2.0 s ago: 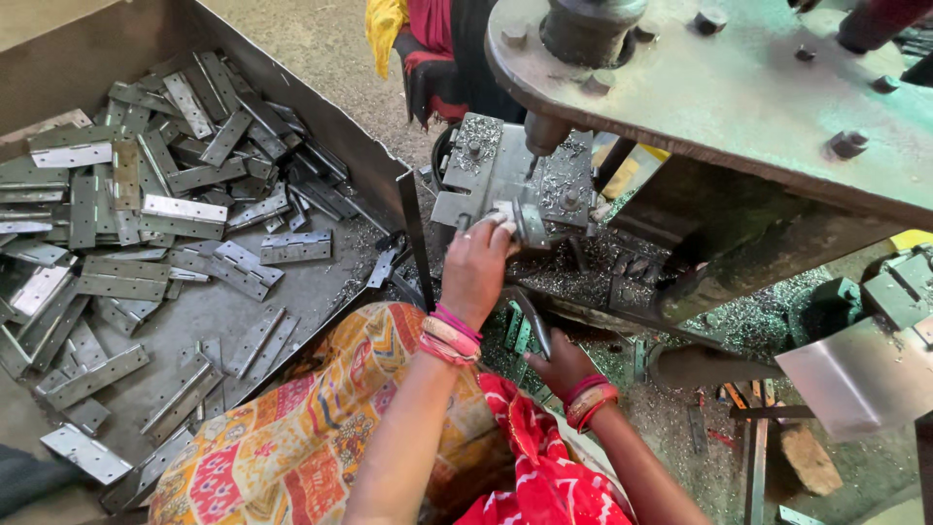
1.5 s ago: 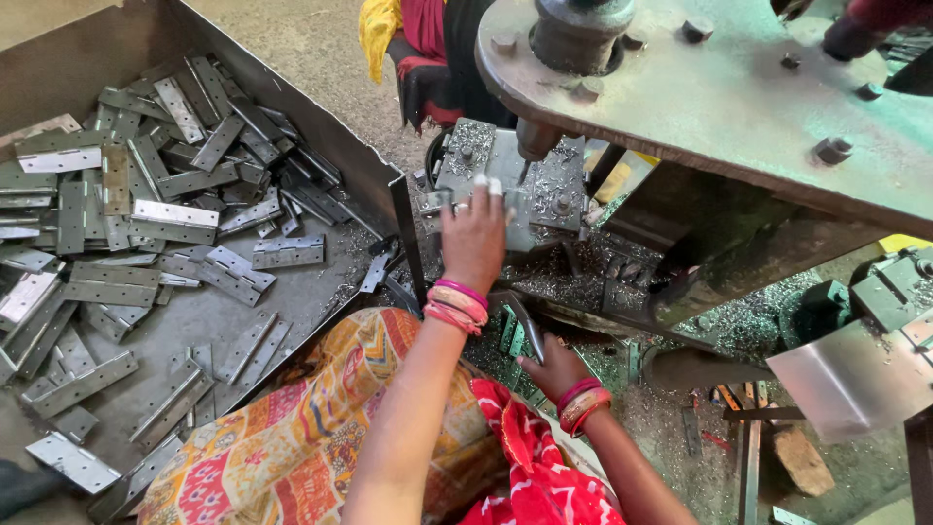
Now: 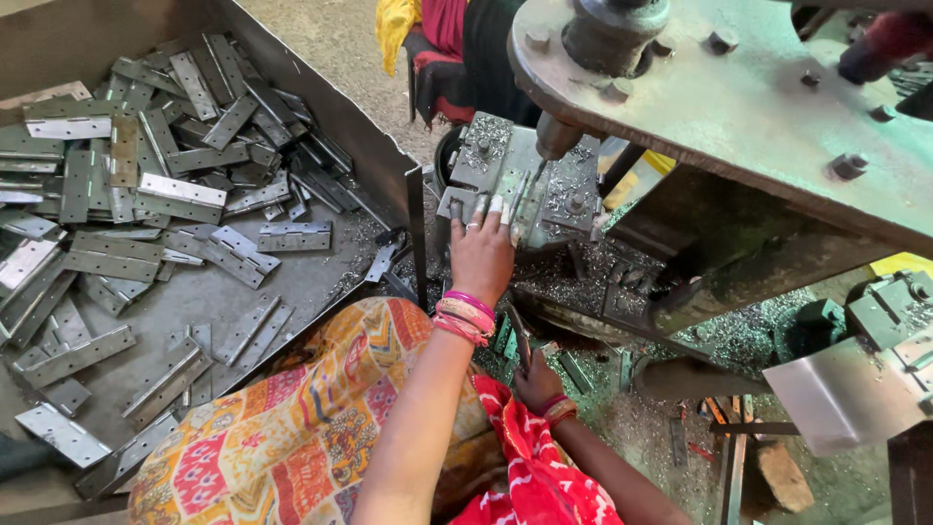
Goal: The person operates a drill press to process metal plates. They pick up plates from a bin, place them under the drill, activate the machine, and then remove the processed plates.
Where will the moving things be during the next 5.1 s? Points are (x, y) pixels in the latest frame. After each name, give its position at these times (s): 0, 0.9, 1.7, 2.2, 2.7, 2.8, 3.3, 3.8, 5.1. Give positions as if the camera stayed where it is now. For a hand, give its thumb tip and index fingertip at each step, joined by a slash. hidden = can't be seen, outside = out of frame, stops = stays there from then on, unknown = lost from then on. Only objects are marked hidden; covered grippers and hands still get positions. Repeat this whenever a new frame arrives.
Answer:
steel hinge plate: (519, 197) (532, 168) (534, 154) stops
steel hinge plate: (166, 384) (166, 384) (166, 384) (166, 384) (156, 379) (160, 375) (193, 371) (446, 260) (528, 193)
bent metal drill press lever: (520, 335) (538, 321) (527, 335) (559, 319) (556, 312) (557, 309) (562, 313) (541, 325) (538, 318)
left hand: (505, 242)/(502, 225) (521, 220)/(515, 213) (528, 201)/(518, 198) (430, 276)/(421, 247) (183, 359)/(173, 347) (193, 362)/(188, 350) (218, 351)/(198, 337) (453, 280)/(428, 242) (517, 227)/(509, 218)
right hand: (513, 370)/(529, 361) (532, 360)/(553, 354) (524, 365)/(539, 358) (547, 349)/(572, 346) (550, 343)/(570, 327) (553, 343)/(575, 332) (549, 347)/(581, 335) (535, 356)/(559, 350) (532, 356)/(557, 349)

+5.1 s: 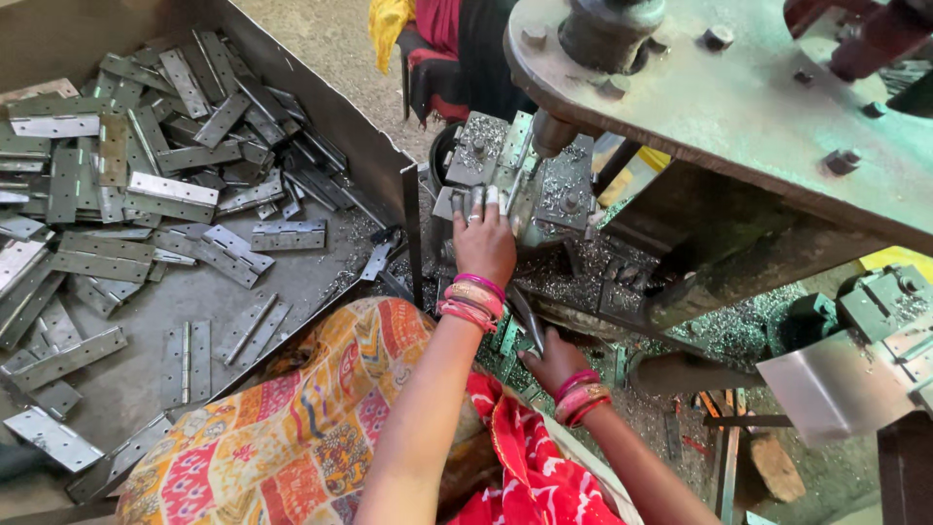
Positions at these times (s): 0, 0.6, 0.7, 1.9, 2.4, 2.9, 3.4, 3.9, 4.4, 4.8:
steel hinge plate: (516, 197) (517, 193) (520, 183) (520, 173) (523, 169) (521, 156) (519, 177) (524, 177) (518, 230) (482, 208)
left hand: (507, 230)/(498, 221) (504, 234)/(500, 216) (508, 221)/(502, 212) (515, 219)/(506, 216) (512, 217)/(506, 218) (512, 195)/(505, 195) (531, 265)/(511, 235) (518, 222)/(507, 225) (509, 257)/(504, 245) (526, 216)/(526, 200)

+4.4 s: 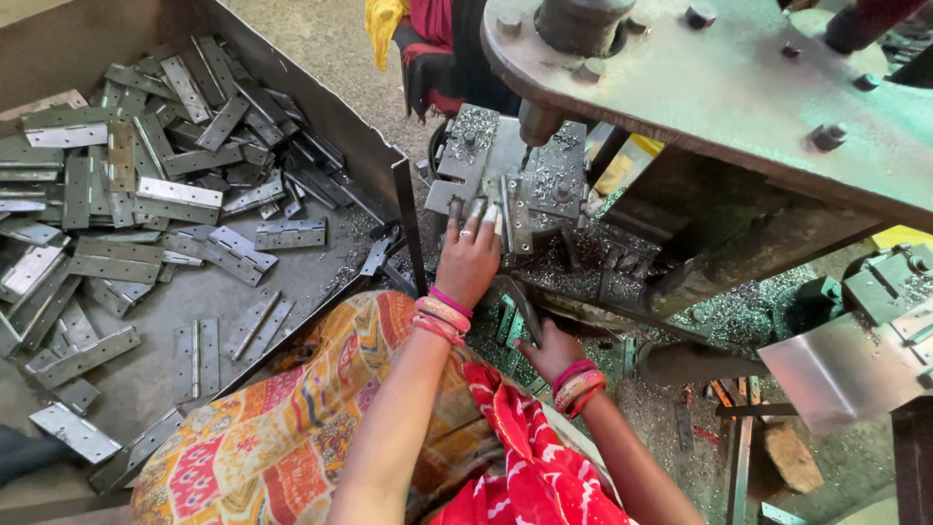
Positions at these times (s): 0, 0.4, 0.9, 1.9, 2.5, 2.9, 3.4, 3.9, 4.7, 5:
steel hinge plate: (504, 214) (466, 196) (496, 205) (508, 192) (505, 177) (511, 167) (518, 157) (535, 152) (505, 148) (505, 148)
steel hinge plate: (197, 360) (197, 360) (197, 360) (197, 360) (197, 360) (197, 360) (197, 360) (197, 360) (176, 369) (148, 377)
bent metal drill press lever: (528, 315) (528, 313) (531, 316) (518, 328) (516, 328) (531, 315) (532, 323) (543, 329) (542, 313) (538, 316)
left hand: (500, 243)/(495, 232) (515, 201)/(514, 185) (502, 236)/(487, 221) (498, 227)/(489, 212) (498, 213)/(492, 202) (508, 218)/(500, 208) (507, 206)/(504, 193) (511, 215)/(510, 199) (207, 362)/(212, 360) (163, 352)/(160, 346)
right hand: (516, 343)/(543, 339) (517, 343)/(542, 340) (517, 345)/(544, 341) (515, 358)/(530, 344) (512, 355)/(528, 344) (525, 355)/(547, 349) (526, 350)/(545, 339) (522, 354)/(538, 351) (533, 347)/(564, 337) (532, 352)/(557, 341)

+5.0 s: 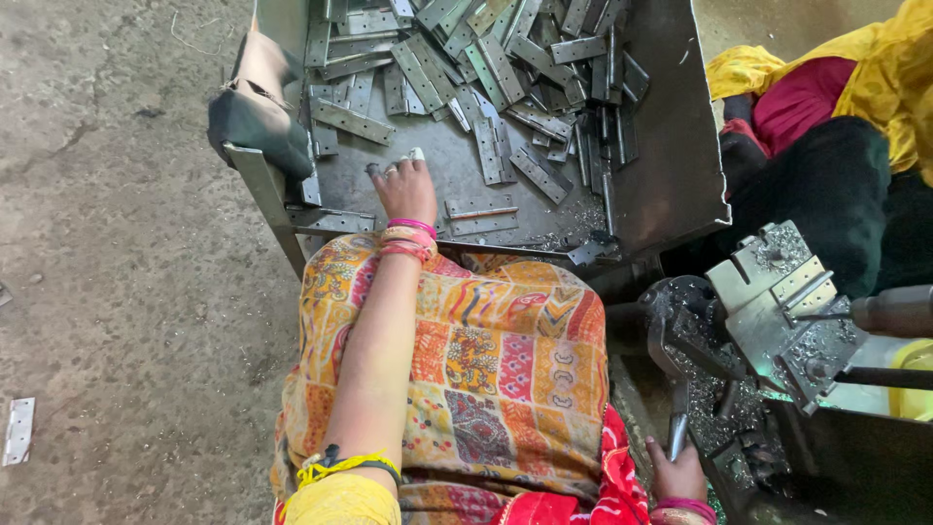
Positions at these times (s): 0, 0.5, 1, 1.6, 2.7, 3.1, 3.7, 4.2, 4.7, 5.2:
steel hinge plate: (803, 287) (803, 287) (803, 287) (803, 287) (832, 263) hidden hidden hidden hidden hidden
steel hinge plate: (410, 182) (430, 188) (471, 199) (830, 340) (881, 336) (876, 323) (890, 313) (893, 299) (904, 319) (888, 316)
bent metal drill press lever: (678, 420) (680, 426) (678, 413) (672, 405) (642, 398) (639, 406) (634, 404) (655, 409) (673, 413) (673, 410)
left hand: (419, 170)/(416, 162) (428, 155)/(422, 144) (451, 183)/(449, 181) (735, 297)/(740, 268) (764, 340)/(768, 317) (765, 328)/(759, 318) (781, 328)/(771, 319) (787, 307)/(775, 305) (787, 330)/(773, 322) (776, 331)/(772, 307)
right hand: (648, 441)/(670, 452) (650, 442)/(667, 449) (653, 431)/(668, 445) (646, 422)/(662, 435) (618, 415)/(636, 421) (620, 422)/(639, 426) (616, 420)/(633, 423) (633, 423)/(647, 430) (648, 428)/(662, 442) (650, 422)/(666, 439)

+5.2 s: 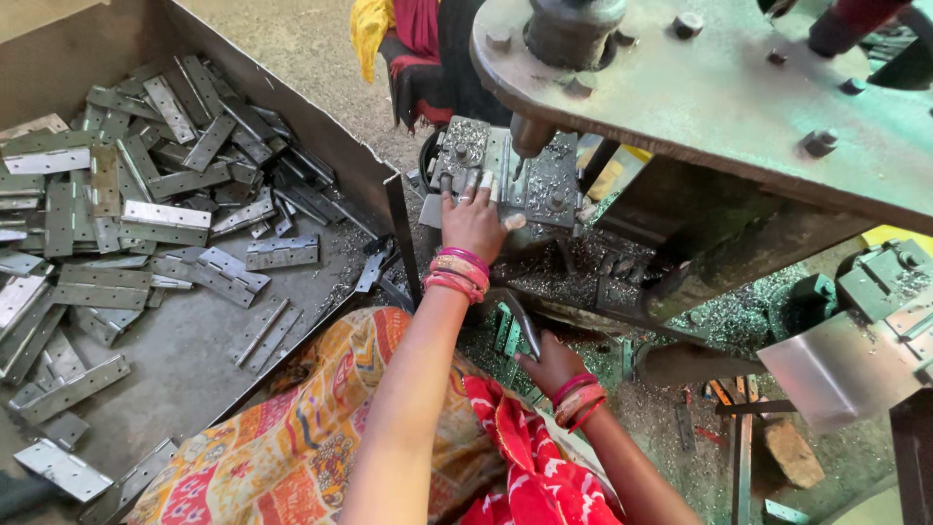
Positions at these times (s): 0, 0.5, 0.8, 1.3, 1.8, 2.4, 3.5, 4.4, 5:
steel hinge plate: (503, 165) (498, 215) (502, 225) (458, 204) (506, 203) (505, 196) (513, 182) (512, 165) (518, 151)
left hand: (504, 216)/(490, 199) (520, 276)/(493, 250) (503, 252)/(501, 235) (519, 228)/(497, 196) (505, 235)/(491, 212) (494, 232)/(490, 218) (501, 233)/(492, 220) (506, 218)/(499, 216) (506, 204)/(503, 201)

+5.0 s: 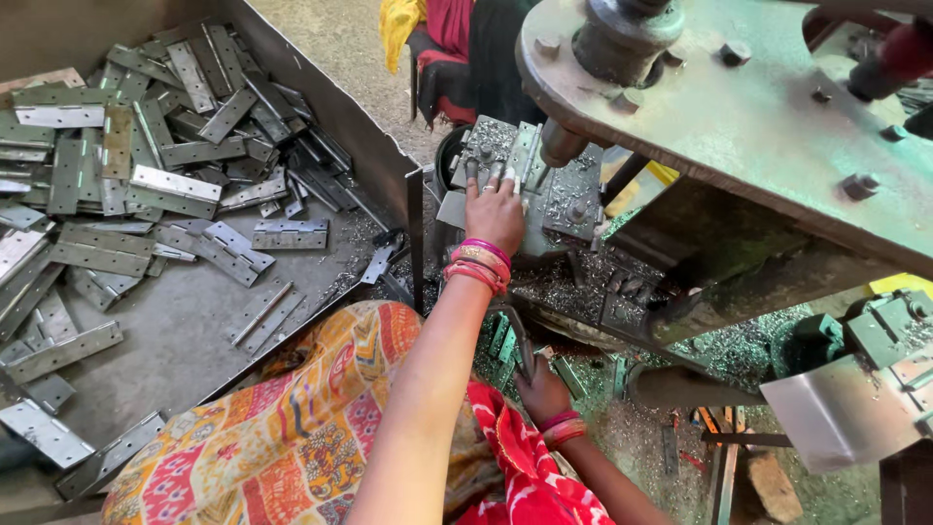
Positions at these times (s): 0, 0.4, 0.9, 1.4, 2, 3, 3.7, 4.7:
steel hinge plate: (265, 316) (265, 316) (236, 315) (239, 325) (208, 323) (196, 342) (193, 333) (179, 334)
steel hinge plate: (235, 254) (235, 254) (235, 254) (235, 254) (219, 252) stops
bent metal drill press lever: (523, 344) (529, 336) (533, 326) (537, 333) (531, 328) (532, 327) (535, 330) (524, 323)
left hand: (516, 206)/(512, 203) (505, 237)/(505, 221) (255, 328)/(219, 307) (265, 333)/(229, 317) (210, 323)/(211, 325) (186, 318)/(175, 307) (185, 308)/(178, 294) (170, 317)/(167, 316)

